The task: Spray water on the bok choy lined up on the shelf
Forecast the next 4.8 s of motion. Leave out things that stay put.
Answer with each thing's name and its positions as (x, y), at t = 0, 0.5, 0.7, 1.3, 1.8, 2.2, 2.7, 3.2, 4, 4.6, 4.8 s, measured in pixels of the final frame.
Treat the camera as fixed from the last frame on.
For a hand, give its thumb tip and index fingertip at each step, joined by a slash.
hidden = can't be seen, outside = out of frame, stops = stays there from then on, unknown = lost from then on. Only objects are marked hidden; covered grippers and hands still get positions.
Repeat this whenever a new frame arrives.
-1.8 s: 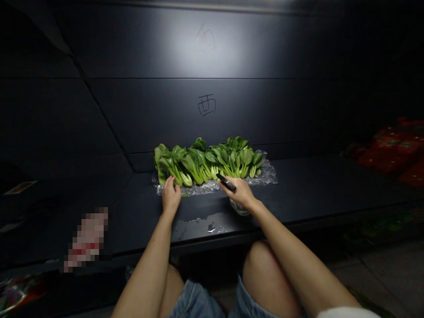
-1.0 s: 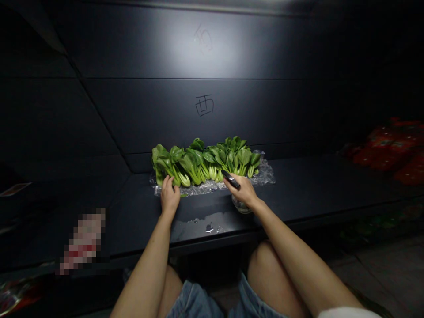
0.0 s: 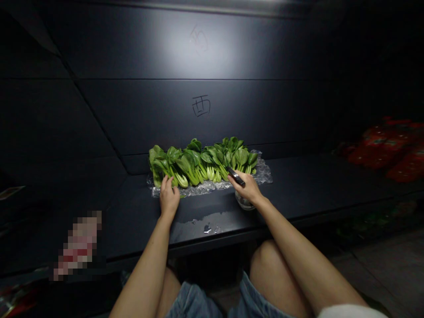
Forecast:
clear spray bottle with black nozzle: (243, 192) (250, 196) (254, 197) (256, 197) (256, 195) (253, 195) (254, 195) (258, 196) (259, 193) (257, 188) (257, 188)
left hand: (174, 186)/(175, 177) (176, 186)/(177, 177) (176, 187)/(177, 177) (178, 187)/(178, 177) (188, 185)/(190, 176) (203, 186)/(205, 177) (214, 190)/(218, 181) (217, 189)/(219, 182) (219, 190)/(221, 184) stops
right hand: (229, 176)/(230, 180) (233, 182)/(235, 186) (235, 183)/(239, 189) (241, 180)/(242, 184) (239, 180)/(241, 184) (236, 180)/(239, 185) (236, 181)/(240, 186) (239, 182)/(242, 187) (244, 177)/(244, 181) (244, 171)/(244, 176) (243, 171)/(244, 176)

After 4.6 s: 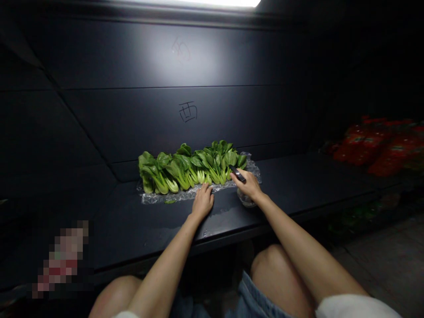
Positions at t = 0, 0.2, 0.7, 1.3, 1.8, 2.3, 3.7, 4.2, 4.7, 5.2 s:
clear spray bottle with black nozzle: (245, 190) (245, 189) (246, 193) (244, 192) (245, 192) (245, 192) (258, 193) (251, 187) (246, 188) (238, 186)
left hand: (211, 195)/(213, 188) (211, 195)/(213, 189) (213, 196)/(212, 187) (207, 194)/(209, 186) (205, 190)/(201, 196) (201, 199)/(202, 197) (200, 197)/(201, 197) (199, 196)/(201, 196) (199, 194)/(202, 195) (195, 192)/(194, 194)
right hand: (232, 174)/(233, 179) (231, 174)/(232, 178) (231, 178)/(232, 181) (230, 178)/(232, 183) (229, 178)/(231, 182) (229, 178)/(231, 183) (244, 176)/(245, 178) (238, 171)/(240, 175) (233, 172)/(234, 176) (228, 168)/(228, 174)

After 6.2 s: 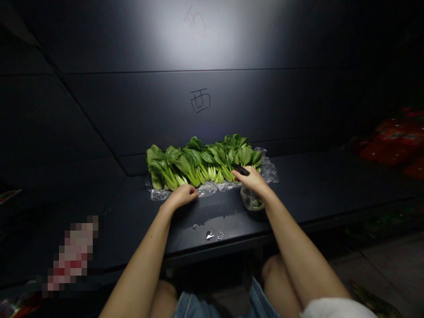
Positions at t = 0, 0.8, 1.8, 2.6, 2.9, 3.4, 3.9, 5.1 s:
clear spray bottle with black nozzle: (250, 190) (243, 190) (227, 190) (226, 191) (221, 192) (212, 194) (214, 199) (224, 202)
left hand: (197, 194)/(196, 200) (202, 190)/(202, 191) (193, 186)/(195, 186) (189, 192)/(190, 193) (184, 191)/(186, 191) (182, 192)/(184, 192) stops
right hand: (233, 172)/(236, 181) (227, 172)/(229, 178) (211, 171)/(213, 178) (210, 175)/(212, 180) (206, 175)/(208, 182) (198, 176)/(201, 183) (195, 183)/(199, 190) (203, 185)/(208, 189)

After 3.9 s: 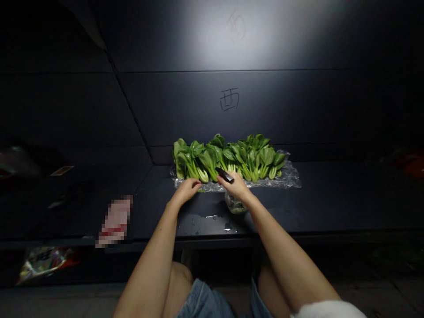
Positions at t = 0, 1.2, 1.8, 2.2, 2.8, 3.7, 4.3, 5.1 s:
clear spray bottle with black nozzle: (234, 194) (244, 198) (250, 197) (234, 197) (218, 197) (215, 202) (226, 204) (243, 202)
left hand: (200, 184)/(202, 185) (201, 184)/(202, 185) (203, 184)/(204, 184) (200, 183)/(201, 184) (192, 183)/(194, 183) (189, 182)/(190, 182) (191, 182)/(192, 183) (197, 181)/(199, 182)
right hand: (217, 177)/(220, 183) (225, 179)/(228, 184) (233, 178)/(235, 182) (216, 178)/(219, 184) (200, 182)/(202, 183) (195, 186)/(198, 190) (208, 189)/(210, 191) (223, 184)/(227, 186)

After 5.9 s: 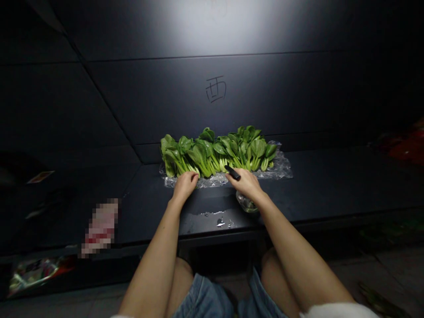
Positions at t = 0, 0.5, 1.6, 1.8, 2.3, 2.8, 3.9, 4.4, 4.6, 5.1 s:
clear spray bottle with black nozzle: (245, 193) (250, 192) (256, 180) (258, 182) (262, 185) (266, 186) (277, 190) (270, 192) (267, 192) (263, 193)
left hand: (197, 176)/(199, 176) (206, 172)/(208, 172) (210, 175)/(212, 175) stops
right hand: (227, 174)/(230, 178) (232, 172)/(235, 177) (248, 159)/(247, 166) (249, 162)/(248, 166) (252, 163)/(252, 168) (258, 164)/(256, 169) (267, 167)/(266, 174) (256, 170)/(256, 176) (253, 171)/(254, 177) (248, 171)/(247, 178)

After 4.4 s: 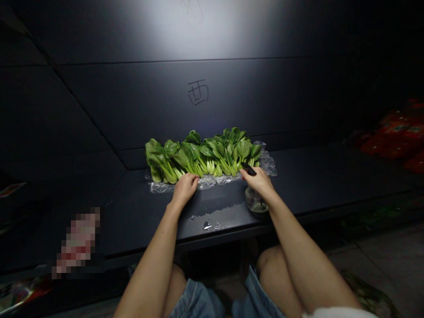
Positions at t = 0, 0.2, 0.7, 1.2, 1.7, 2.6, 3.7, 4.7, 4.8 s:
clear spray bottle with black nozzle: (255, 192) (253, 192) (248, 192) (243, 192) (237, 194) (224, 194) (213, 195) (206, 196) (206, 196)
left hand: (197, 178)/(200, 179) (197, 178)/(200, 179) (197, 178)/(199, 178) (197, 178)/(199, 179) (195, 178)/(198, 178) (190, 179)/(193, 179) (185, 179)/(188, 179) (182, 179)/(185, 180) (182, 179)/(185, 180)
right hand: (242, 170)/(242, 177) (239, 172)/(240, 178) (234, 172)/(233, 179) (228, 172)/(229, 181) (222, 172)/(223, 181) (208, 174)/(210, 181) (196, 176)/(198, 180) (190, 179)/(191, 185) (189, 179)/(191, 184)

